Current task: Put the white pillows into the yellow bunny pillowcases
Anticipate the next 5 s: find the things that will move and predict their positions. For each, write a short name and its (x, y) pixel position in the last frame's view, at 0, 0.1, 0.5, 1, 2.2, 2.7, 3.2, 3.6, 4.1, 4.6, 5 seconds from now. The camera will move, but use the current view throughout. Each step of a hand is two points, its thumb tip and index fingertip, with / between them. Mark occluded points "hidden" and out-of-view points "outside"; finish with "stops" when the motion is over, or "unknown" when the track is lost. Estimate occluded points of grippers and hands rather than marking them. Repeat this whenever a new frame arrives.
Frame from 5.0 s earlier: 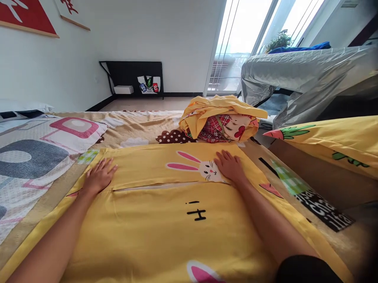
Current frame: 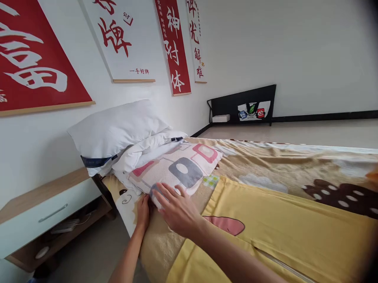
white pillow: (115, 132) (115, 132) (115, 132) (122, 132) (168, 163) (219, 136) (240, 109) hidden hidden hidden hidden
left hand: (149, 194)/(151, 198) (144, 193)/(146, 200) (108, 173)/(112, 175) (92, 152)/(95, 153) unknown
right hand: (163, 211)/(157, 194) (153, 202)/(152, 187) (159, 209)/(156, 193) (158, 210)/(156, 193) (189, 183)/(185, 164) (290, 140)/(275, 136) outside unknown

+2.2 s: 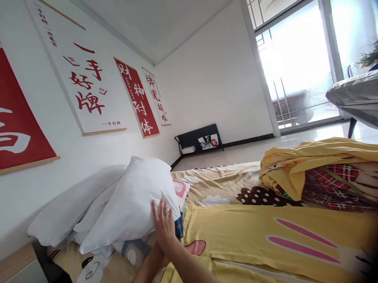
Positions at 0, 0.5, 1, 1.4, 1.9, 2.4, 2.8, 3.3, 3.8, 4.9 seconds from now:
white pillow: (137, 203) (175, 173) (178, 157) (216, 77) (294, 152) outside outside outside outside outside
yellow bunny pillowcase: (278, 248) (278, 248) (278, 248) (278, 248) (278, 248) (278, 248) (278, 248) (278, 248) (278, 248) outside
right hand: (158, 218)/(154, 201) (205, 170)/(201, 169) (208, 143)/(202, 143) outside outside unknown

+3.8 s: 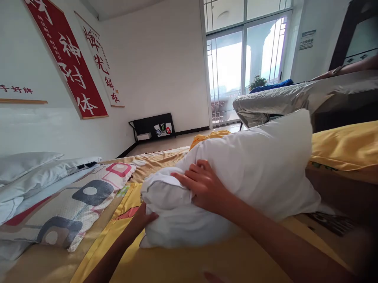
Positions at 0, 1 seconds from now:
white pillow: (236, 179) (253, 183)
yellow bunny pillowcase: (189, 261) outside
left hand: (158, 219)/(154, 200) (157, 207)/(150, 208)
right hand: (189, 183)/(173, 176) (174, 245)/(167, 207)

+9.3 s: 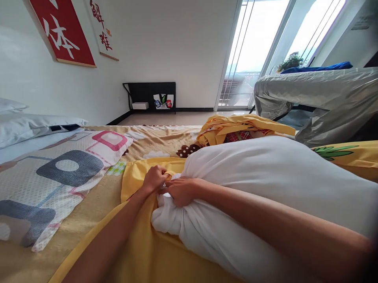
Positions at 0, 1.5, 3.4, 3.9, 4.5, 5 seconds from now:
white pillow: hidden (280, 190) (310, 216) (287, 212) (317, 216) (336, 223)
yellow bunny pillowcase: (151, 252) (201, 276) (186, 281) (164, 260) (144, 237) (143, 271)
left hand: (167, 175)/(164, 180) (172, 249)/(169, 252) (192, 200)/(178, 217) (175, 200)/(162, 210) (157, 171)/(162, 165) (178, 155)/(182, 151)

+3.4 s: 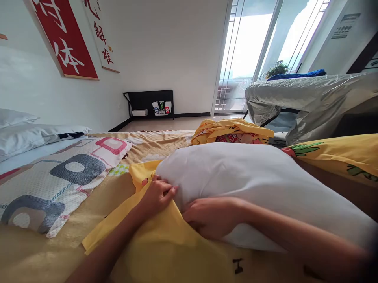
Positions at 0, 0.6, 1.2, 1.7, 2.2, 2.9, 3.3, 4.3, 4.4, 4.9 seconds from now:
white pillow: (260, 193) (265, 198) (294, 200) (316, 209) (308, 228) hidden (322, 234) (296, 230) (282, 222) (286, 218)
yellow bunny pillowcase: (171, 248) (154, 234) (141, 224) (138, 242) (136, 242) (131, 261) (145, 249) (161, 250) (169, 255) (181, 265)
left hand: (178, 189)/(167, 203) (165, 189)/(155, 198) (152, 169)/(156, 164) (167, 153)/(171, 151) (168, 162)/(169, 159) (193, 148)/(197, 143) (178, 153)/(183, 146) (168, 186)/(171, 177) (179, 203)/(180, 198) (216, 260)/(188, 246)
right hand: (196, 237)/(190, 237) (180, 170)/(178, 154) (182, 183)/(177, 171) (178, 200)/(175, 197) (197, 170)/(184, 146) (187, 197)/(187, 189) (204, 158)/(200, 160) (219, 261)/(196, 236) (230, 249)/(201, 232) (206, 212)/(194, 207)

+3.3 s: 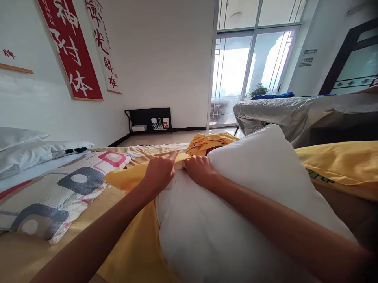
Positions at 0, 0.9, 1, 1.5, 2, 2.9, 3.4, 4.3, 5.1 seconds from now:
white pillow: (251, 208) (219, 197) (219, 197) (226, 197) (220, 192) (235, 209) (221, 209) (233, 216) (233, 216)
yellow bunny pillowcase: (139, 240) (153, 244) (159, 246) (168, 252) (176, 231) (173, 233) (160, 241) (161, 236) (170, 238)
left hand: (167, 162)/(172, 157) (160, 190)/(163, 183) (168, 203)/(170, 200) (194, 245)/(175, 238) (155, 247)/(157, 258) (184, 263)/outside outside (138, 223)/(137, 216) (115, 218)/(120, 211)
right hand: (189, 166)/(187, 168) (198, 247)/(180, 228) (207, 239)/(184, 225) (191, 211)/(182, 209) (187, 196)/(184, 200) (192, 209)/(193, 211) (184, 221)/(184, 223) unknown

